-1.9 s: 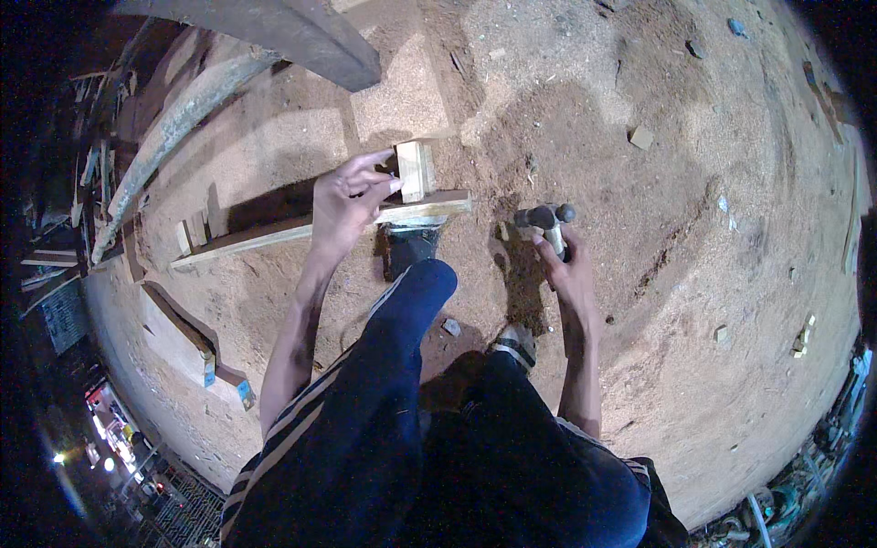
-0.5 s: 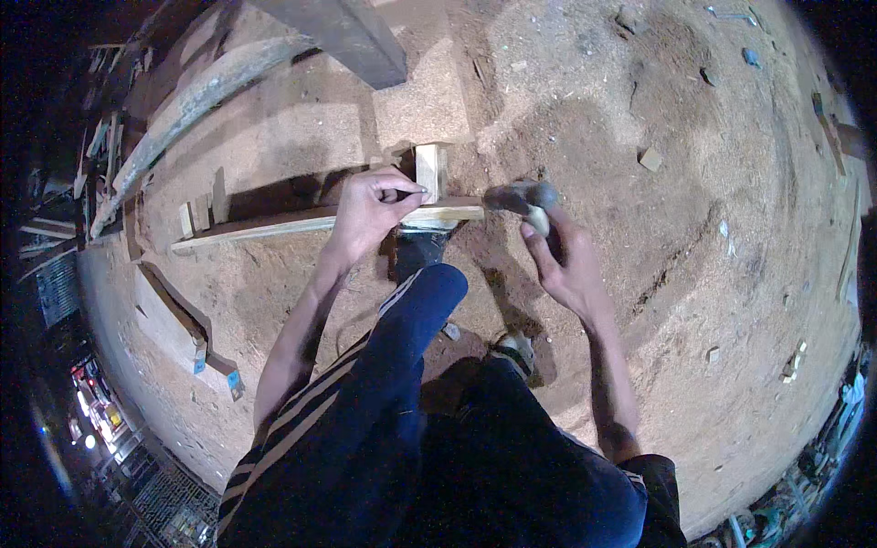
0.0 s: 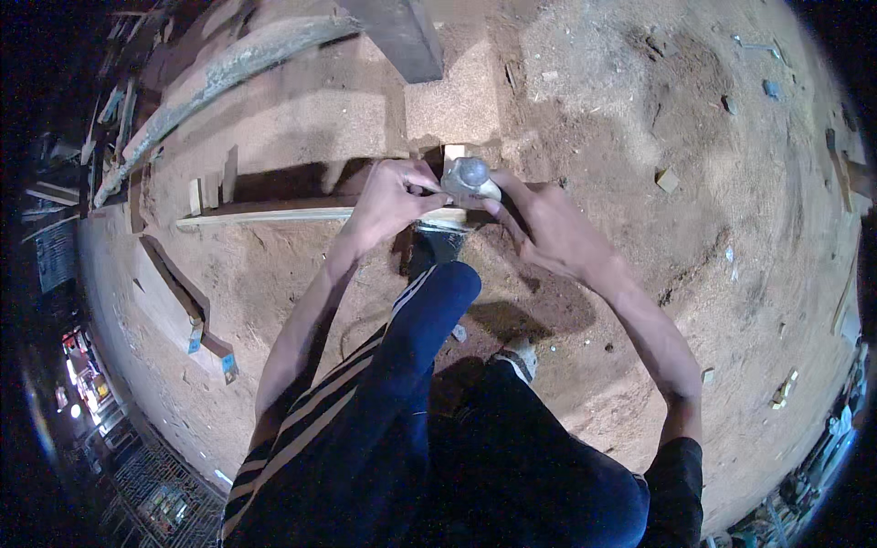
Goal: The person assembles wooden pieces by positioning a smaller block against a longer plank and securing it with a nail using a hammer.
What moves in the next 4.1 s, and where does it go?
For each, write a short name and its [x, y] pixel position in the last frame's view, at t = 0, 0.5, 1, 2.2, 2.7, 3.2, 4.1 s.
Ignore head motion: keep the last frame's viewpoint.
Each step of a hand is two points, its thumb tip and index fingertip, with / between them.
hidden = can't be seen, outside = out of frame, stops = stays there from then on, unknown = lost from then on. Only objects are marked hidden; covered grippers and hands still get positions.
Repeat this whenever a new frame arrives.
ball-peen hammer: [486, 189] [486, 186] [482, 187] [528, 177] [490, 175] [479, 175] [481, 170]
right hand: [488, 211]/[493, 187] [495, 212]/[498, 187] [492, 209]/[494, 186] [533, 191]/[532, 177] [501, 190]/[494, 176] [488, 189]/[486, 166] [490, 192]/[485, 167]

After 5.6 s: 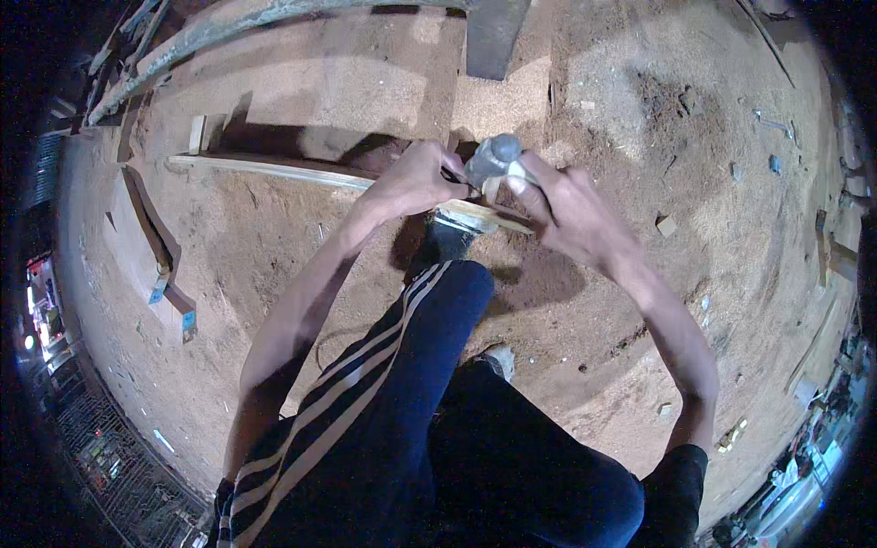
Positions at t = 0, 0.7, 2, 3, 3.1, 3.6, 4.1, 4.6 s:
ball-peen hammer: [514, 169] [547, 174] [518, 179] [558, 192] [558, 192] [556, 193] [553, 197] [571, 207]
left hand: [462, 193]/[468, 180] [459, 177]/[462, 174] [459, 181]/[461, 185] [484, 177]/[448, 155] [491, 180]/[454, 157] [484, 189]/[459, 148] [487, 184]/[458, 159] [470, 151]/[469, 154]
right hand: [521, 193]/[517, 174] [548, 193]/[550, 183] [525, 203]/[526, 188] [555, 198]/[554, 189] [555, 198]/[554, 190] [557, 200]/[556, 194] [551, 206]/[551, 200] [567, 215]/[567, 206]

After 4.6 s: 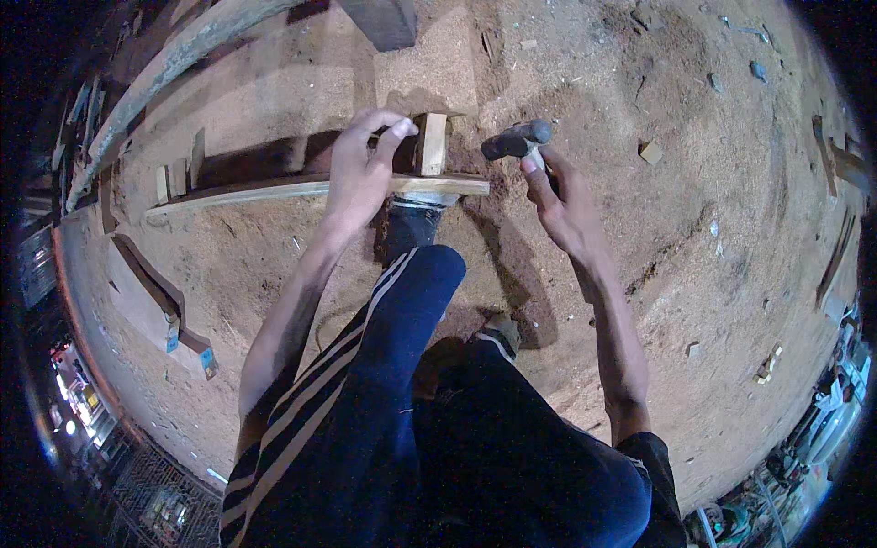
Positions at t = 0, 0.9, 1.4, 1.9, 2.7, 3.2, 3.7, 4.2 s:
ball-peen hammer: [532, 155] [537, 164] [536, 214] [520, 250] [530, 235] [526, 221] [492, 166] [494, 160]
left hand: [401, 126]/[404, 129] [415, 130]/[418, 124] [405, 151]/[405, 142] [411, 151]/[418, 141] [427, 159]/[434, 152] [425, 161]/[428, 157] stops
right hand: [526, 164]/[530, 154] [532, 171]/[533, 167] [531, 214]/[528, 226] [512, 249]/[509, 259] [520, 236]/[519, 244] [517, 229]/[521, 212] [494, 177]/[497, 153] [493, 172]/[497, 154]

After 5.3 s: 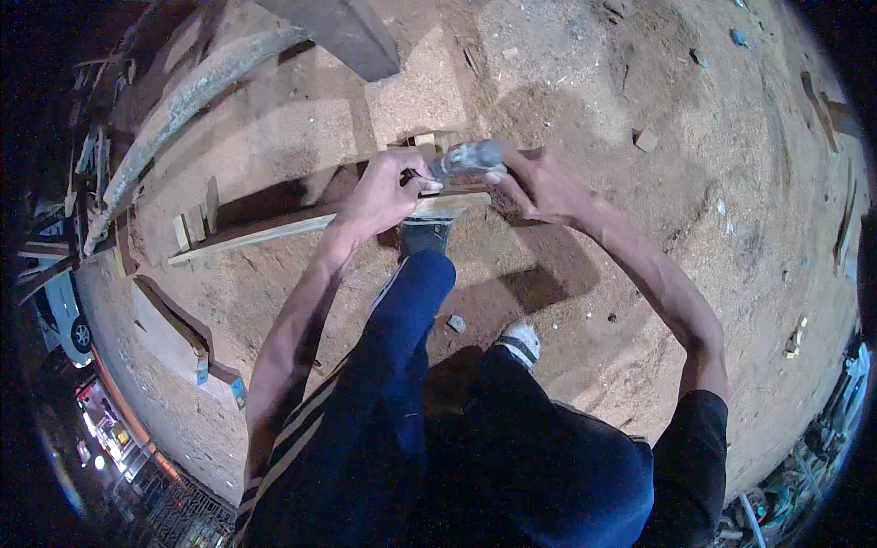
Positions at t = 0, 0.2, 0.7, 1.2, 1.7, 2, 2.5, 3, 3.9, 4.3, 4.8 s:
ball-peen hammer: [493, 167] [494, 167] [500, 162] [499, 154] [516, 148] [508, 146] [475, 156] [476, 162] [482, 157] [490, 150] [483, 143]
left hand: [422, 179]/[428, 180] [424, 179]/[426, 182] [424, 178]/[429, 176] [422, 181]/[428, 178] [431, 171]/[430, 165] [407, 164]/[401, 163] [408, 176]/[404, 173] [409, 166]/[407, 169] [407, 150]/[403, 154] [398, 158]/[399, 164] [404, 164]/[405, 169]
right hand: [491, 181]/[483, 153] [492, 180]/[483, 154] [494, 173]/[489, 153] [493, 168]/[487, 153] [511, 157]/[509, 150] [499, 155]/[503, 145] [475, 168]/[477, 147] [478, 173]/[480, 153] [478, 170]/[493, 148] [486, 163]/[491, 141] [485, 153]/[479, 138]

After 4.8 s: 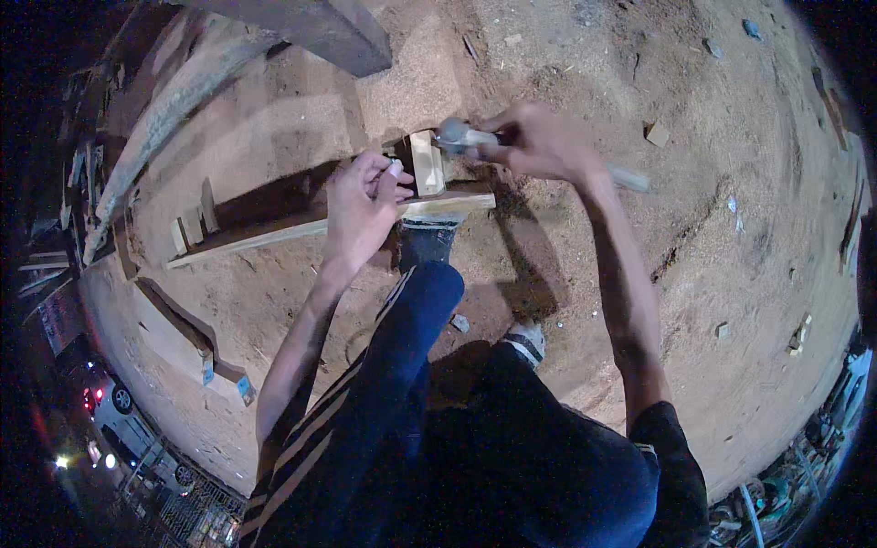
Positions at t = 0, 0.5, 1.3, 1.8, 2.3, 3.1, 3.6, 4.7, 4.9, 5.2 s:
ball-peen hammer: [480, 140] [480, 141] [548, 177] [558, 193] [561, 193] [531, 164] [510, 158] [457, 165] [456, 165] [461, 158]
small metal nail: hidden hidden [424, 168] [452, 156] [444, 164] [419, 175] stops
left hand: [396, 167]/[398, 172] [398, 172]/[395, 167] [419, 175]/[420, 166] [450, 163]/[455, 157] [445, 170]/[444, 163] [416, 179]/[414, 171] [413, 186]/[411, 176] [419, 192]/[415, 177] stops
right hand: [482, 152]/[476, 134] [484, 152]/[481, 138] [537, 192]/[548, 185] [547, 205]/[553, 202] [548, 205]/[557, 199] [521, 182]/[529, 167] [502, 178]/[508, 163] [468, 190]/[451, 160] [480, 187]/[461, 158] [477, 182]/[456, 150]

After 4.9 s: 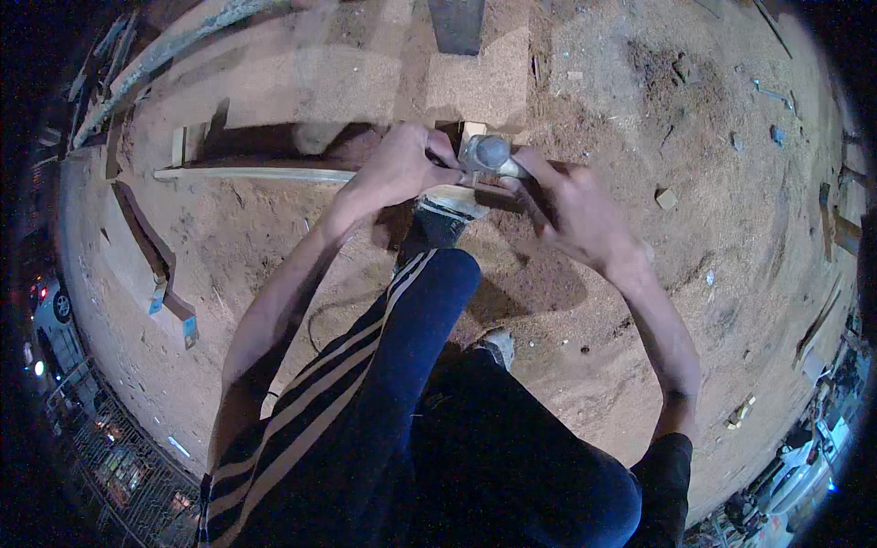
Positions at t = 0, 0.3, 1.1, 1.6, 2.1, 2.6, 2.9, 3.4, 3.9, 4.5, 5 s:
ball-peen hammer: [508, 166] [517, 162] [515, 162] [530, 156] [500, 165] [528, 154] [538, 160] [520, 166] [515, 162] [569, 153] [549, 147]
left hand: [456, 181]/[454, 168] [454, 180]/[454, 168] [457, 181]/[456, 172] [457, 180]/[457, 170] [454, 175]/[455, 163] [462, 176]/[459, 167] [462, 178]/[457, 172] [464, 178]/[463, 171] [446, 175]/[442, 175] [426, 179]/[423, 182] [450, 183]/[449, 178]
right hand: [523, 193]/[515, 162] [523, 188]/[515, 153] [519, 184]/[519, 155] [519, 176]/[518, 140] [517, 191]/[508, 162] [533, 173]/[529, 146] [560, 179]/[536, 152] [530, 177]/[524, 159] [528, 177]/[522, 156] [582, 167]/[582, 148] [543, 163]/[537, 152]

